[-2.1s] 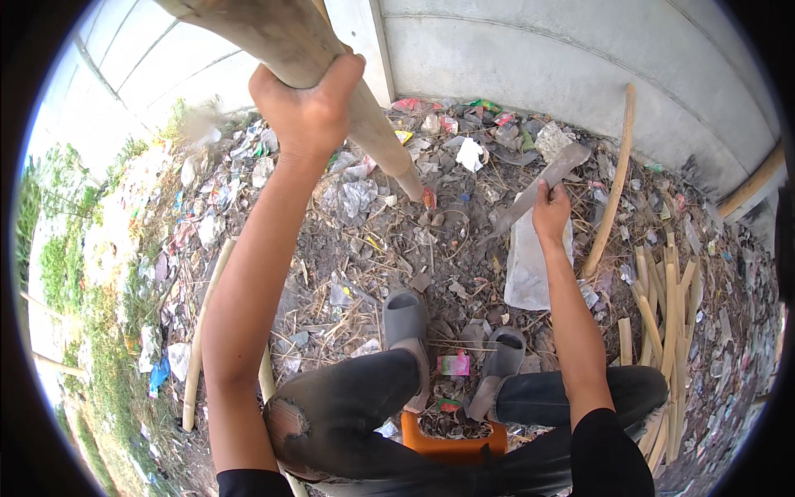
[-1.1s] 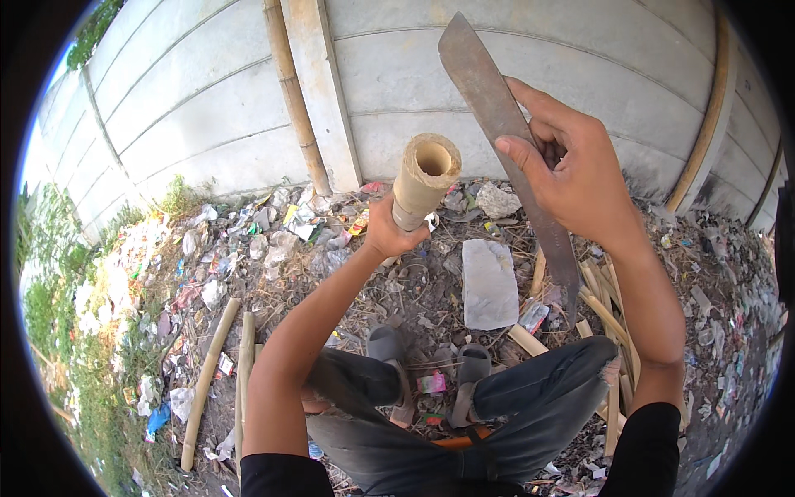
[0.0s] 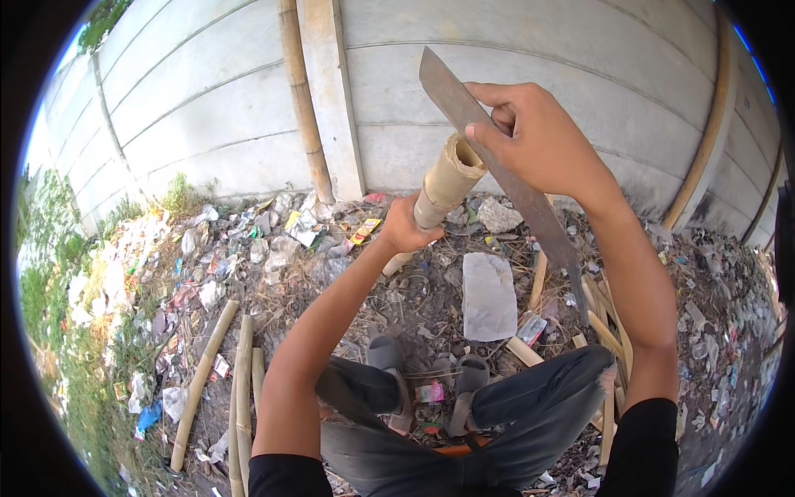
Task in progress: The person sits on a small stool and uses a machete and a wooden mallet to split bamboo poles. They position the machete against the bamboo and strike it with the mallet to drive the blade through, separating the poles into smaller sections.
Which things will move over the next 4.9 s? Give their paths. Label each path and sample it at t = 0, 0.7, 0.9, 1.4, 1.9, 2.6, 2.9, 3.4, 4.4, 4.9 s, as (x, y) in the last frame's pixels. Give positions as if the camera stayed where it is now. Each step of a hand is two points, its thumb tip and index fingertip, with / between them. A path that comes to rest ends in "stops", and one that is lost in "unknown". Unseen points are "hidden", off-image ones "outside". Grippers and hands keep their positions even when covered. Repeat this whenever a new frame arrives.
thick hollow bamboo pole: (435, 201) (428, 198) (420, 199) (385, 150) (366, 198) (297, 202) (284, 203) (284, 129) (379, 123) (374, 119)
machete: (515, 180) (496, 187) (490, 184) (410, 143) (317, 124) (200, 118) (176, 119) (213, 136) (397, 132) (381, 131)
long wooden stick mallet: (540, 267) (540, 267) (540, 267) (540, 267) (540, 267) (555, 237) (565, 237) (560, 173) (422, 93) (436, 106)
left hand: (440, 227)/(435, 207) (435, 228)/(430, 192) (421, 211)/(395, 165) (465, 194)/(418, 162) (338, 142)/(350, 146) unknown
right hand: (481, 129)/(469, 109) (468, 127)/(468, 116) (452, 119)/(454, 111) (377, 90)/(377, 74) (290, 76)/(314, 79) (541, 272)/(558, 268) (546, 276)/(555, 277) (577, 234)/(586, 223) (415, 103)/(433, 109) (403, 89)/(413, 98)

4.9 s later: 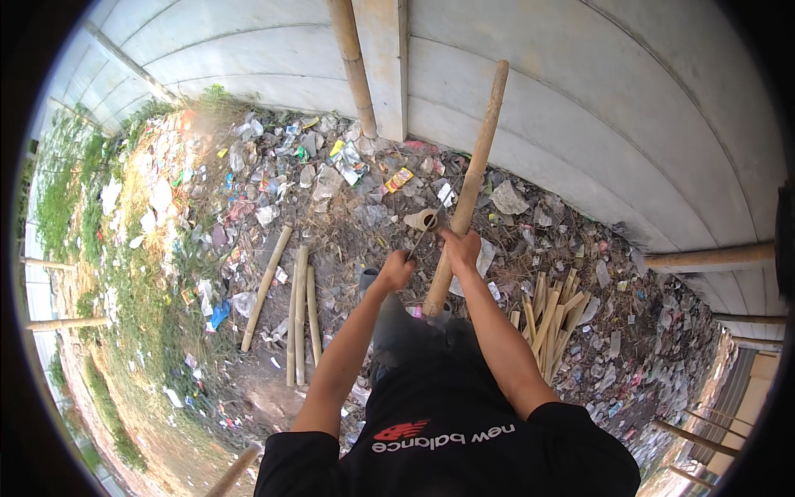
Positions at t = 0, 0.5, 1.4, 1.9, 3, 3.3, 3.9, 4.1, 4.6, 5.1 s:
machete: (419, 241) (426, 230) (436, 229) (423, 234) (419, 233) (422, 236) (419, 225) (418, 222) (421, 220) (415, 190)
long wooden stick mallet: (472, 186) (561, 143) (483, 186) (464, 179) (461, 186) (503, 158) (469, 213) (484, 169) (476, 224) (632, 166)
left hand: (412, 262)/(411, 265) (421, 257)/(419, 260) (431, 256)/(432, 265) (420, 265)/(419, 269) (408, 271)/(408, 273) (415, 266)/(415, 272) (415, 256)/(415, 259) (411, 252)/(412, 254) (415, 250)/(414, 253) (399, 221)/(394, 217)
right hand: (440, 228)/(445, 234) (532, 234)/(543, 224) (485, 285)/(494, 278) (438, 231)/(443, 236) (432, 237)/(440, 243) (483, 233)/(490, 238) (497, 292)/(507, 289) (500, 290)/(508, 286) (492, 318)/(498, 318) (559, 286)/(552, 277)

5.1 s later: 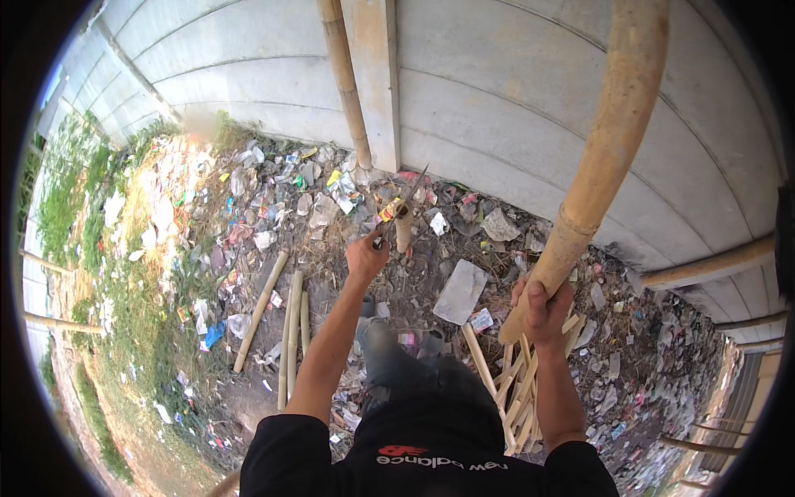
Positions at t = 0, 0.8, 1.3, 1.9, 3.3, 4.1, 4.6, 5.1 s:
thick hollow bamboo pole: (404, 231) (402, 227) (410, 206) (407, 214) (422, 215) (432, 214) (418, 217) (402, 234)
machete: (400, 211) (402, 204) (411, 175) (411, 183) (437, 191) (447, 191) (419, 199) (418, 258)
long wooden stick mallet: (602, 168) (491, 161) (536, 131) (624, 79) (553, 148) (637, 146) (480, 239) (525, 224)
left hand: (384, 241)/(380, 238) (386, 231)/(375, 236) (401, 198)/(388, 196) (395, 204)/(379, 202) (415, 200)/(396, 185) (428, 194)/(410, 172) (404, 206)/(382, 182) (425, 265)/(415, 259)
right hand: (532, 282)/(526, 278) (493, 273)/(495, 279) (491, 243)/(496, 243) (560, 132)/(563, 126) (536, 253)/(538, 245) (572, 216)/(574, 211) (485, 320)/(489, 316) (504, 324)/(506, 324)

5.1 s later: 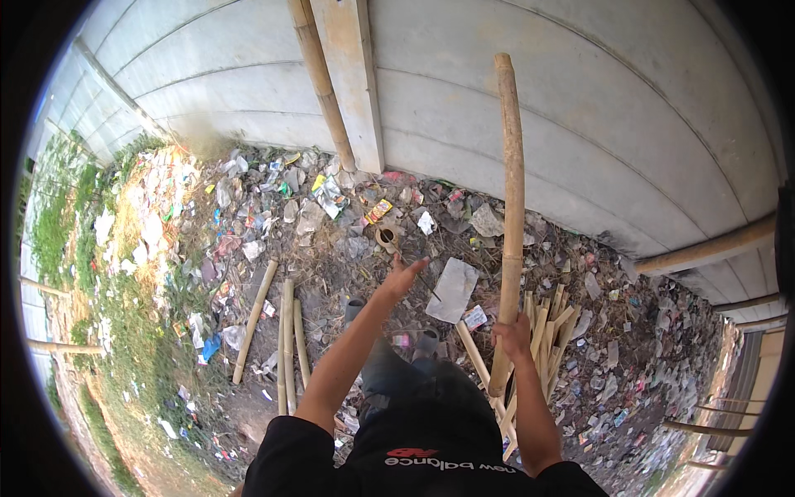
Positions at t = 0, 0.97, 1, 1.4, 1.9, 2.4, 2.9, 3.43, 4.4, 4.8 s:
thick hollow bamboo pole: (388, 240) (391, 234) (390, 232) (384, 227) (375, 222) (360, 227) (378, 233) (381, 233) (405, 229) (413, 237)
machete: (405, 263) (405, 198) (405, 198) (395, 188) (382, 186) (348, 205) (368, 197) (371, 236) (401, 224) (409, 230)
long wooden stick mallet: (513, 224) (437, 245) (437, 241) (599, 184) (510, 119) (403, 201) (534, 168) (551, 191) (599, 153) (460, 245)
left hand: (412, 270)/(403, 264) (392, 214)/(380, 192) (393, 214)/(381, 192) (384, 209)/(369, 187) (368, 207)/(353, 188) (337, 218)/(320, 196) (363, 222)/(381, 211) (381, 260)/(375, 255) (382, 238)/(378, 238) (388, 238)/(381, 240)
right hand: (496, 327)/(498, 326) (450, 338)/(454, 335) (449, 333)/(453, 330) (473, 236)/(479, 240) (446, 203)/(450, 209) (419, 284)/(425, 288) (468, 255)/(471, 256) (497, 310)/(496, 312) (523, 218)/(529, 229) (456, 328)/(459, 329)

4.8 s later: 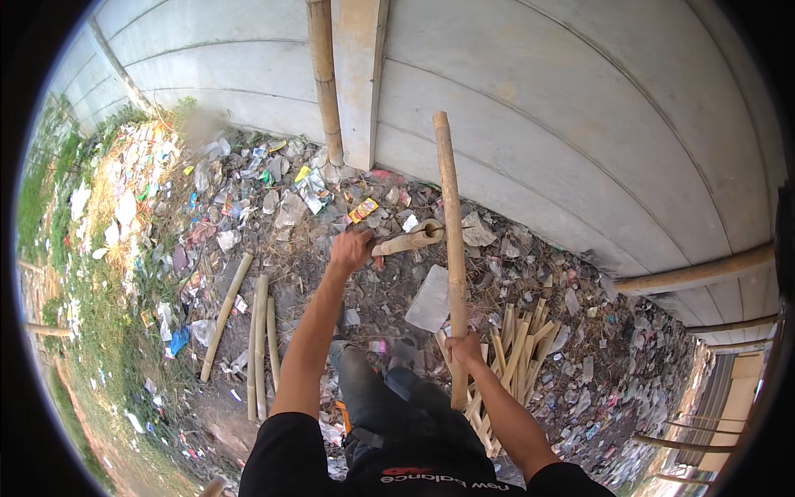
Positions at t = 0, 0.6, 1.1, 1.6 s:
thick hollow bamboo pole: (404, 242) (384, 227) (389, 225) (382, 219)
machete: (400, 235) (373, 211) (381, 211) (369, 207)
long wooden stick mallet: (455, 255) (654, 205) (457, 246) (596, 212)
left hand: (378, 242)/(369, 243) (359, 224)/(350, 224) (372, 222)/(361, 222) (364, 216)/(355, 217)
right hand: (446, 341)/(448, 342) (568, 242)/(572, 248) (449, 331)/(450, 332) (500, 235)/(507, 232)

